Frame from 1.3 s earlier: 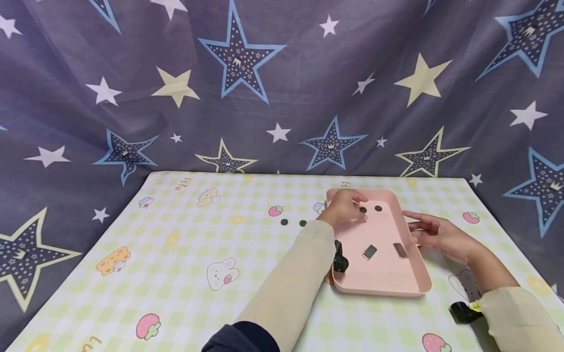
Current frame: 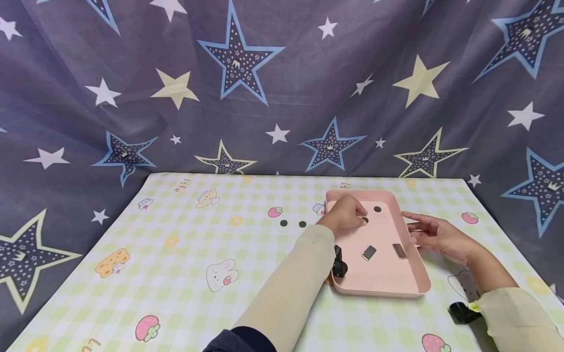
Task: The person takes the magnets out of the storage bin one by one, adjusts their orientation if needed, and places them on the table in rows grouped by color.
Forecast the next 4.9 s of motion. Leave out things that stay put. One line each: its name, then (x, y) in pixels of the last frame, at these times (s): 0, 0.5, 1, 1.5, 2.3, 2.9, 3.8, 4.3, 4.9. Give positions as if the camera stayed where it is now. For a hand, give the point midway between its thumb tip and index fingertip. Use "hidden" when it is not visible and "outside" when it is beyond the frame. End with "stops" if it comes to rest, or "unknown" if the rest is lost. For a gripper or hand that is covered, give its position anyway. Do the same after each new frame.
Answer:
black round magnet: (365, 220) (366, 219) (371, 214) (375, 207) (368, 202) (356, 202) (330, 203) (316, 205) (297, 206)
left hand: (358, 219) (360, 219) (363, 215) (367, 210) (360, 202) (349, 203) (324, 205) (310, 205) (290, 207)

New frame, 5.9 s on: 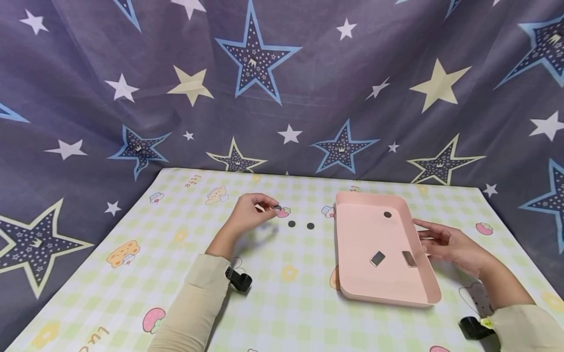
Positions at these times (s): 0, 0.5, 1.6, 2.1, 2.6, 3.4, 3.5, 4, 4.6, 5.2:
black round magnet: (279, 208) (272, 213) (273, 221) stops
left hand: (272, 208) (266, 214) (267, 222) (267, 218) (273, 213) (295, 208) (297, 208) (312, 206) (329, 205) (346, 203)

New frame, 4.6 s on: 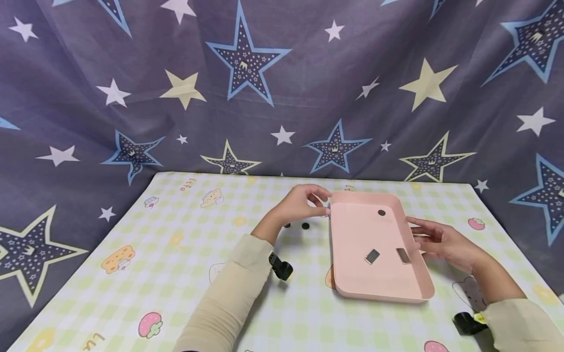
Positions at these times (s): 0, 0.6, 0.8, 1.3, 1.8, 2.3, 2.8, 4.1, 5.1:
black round magnet: (382, 212) (382, 212) (382, 212) (382, 212) (382, 212) (382, 212) (382, 212) (375, 218) (375, 224)
left hand: (323, 204) (339, 202) (345, 201) (357, 196) (370, 198) (375, 204) (372, 213) (368, 221) (369, 224)

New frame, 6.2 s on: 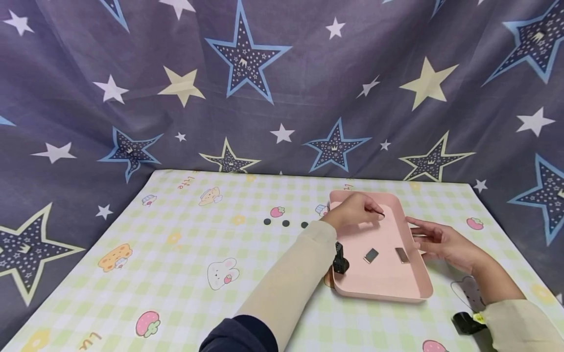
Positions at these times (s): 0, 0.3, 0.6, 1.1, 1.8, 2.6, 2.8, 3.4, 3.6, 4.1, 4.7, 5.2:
black round magnet: (382, 214) (383, 211) (382, 209) (375, 206) (363, 205) (332, 203) (325, 204) (296, 206) (288, 206) (273, 209) (256, 211) (250, 212)
left hand: (372, 215) (376, 212) (374, 210) (368, 208) (356, 206) (325, 204) (319, 205) (290, 207) (283, 207) (268, 210) (252, 212) (245, 214)

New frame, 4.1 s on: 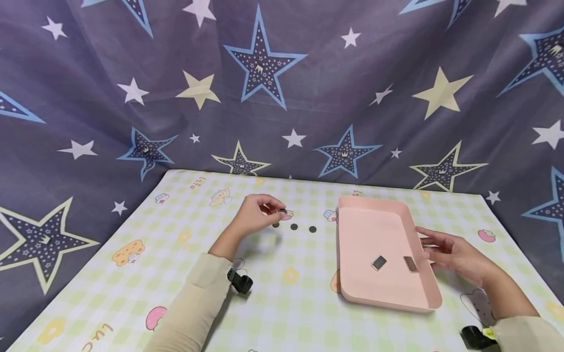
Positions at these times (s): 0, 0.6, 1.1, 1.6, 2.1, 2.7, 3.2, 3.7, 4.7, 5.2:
black round magnet: (283, 211) (266, 213) (260, 213) (259, 215) (261, 220) stops
left hand: (278, 212) (262, 214) (255, 215) (255, 217) (256, 221) (256, 223) (256, 218) (260, 214) (285, 216) (299, 218)

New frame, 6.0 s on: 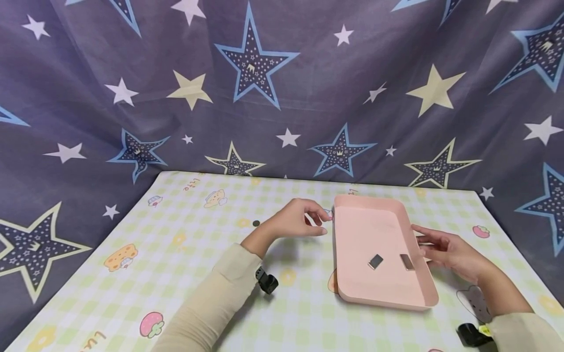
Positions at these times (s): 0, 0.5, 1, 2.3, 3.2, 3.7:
left hand: (320, 226) (337, 231) (356, 230) (381, 242) (370, 257) (367, 262)

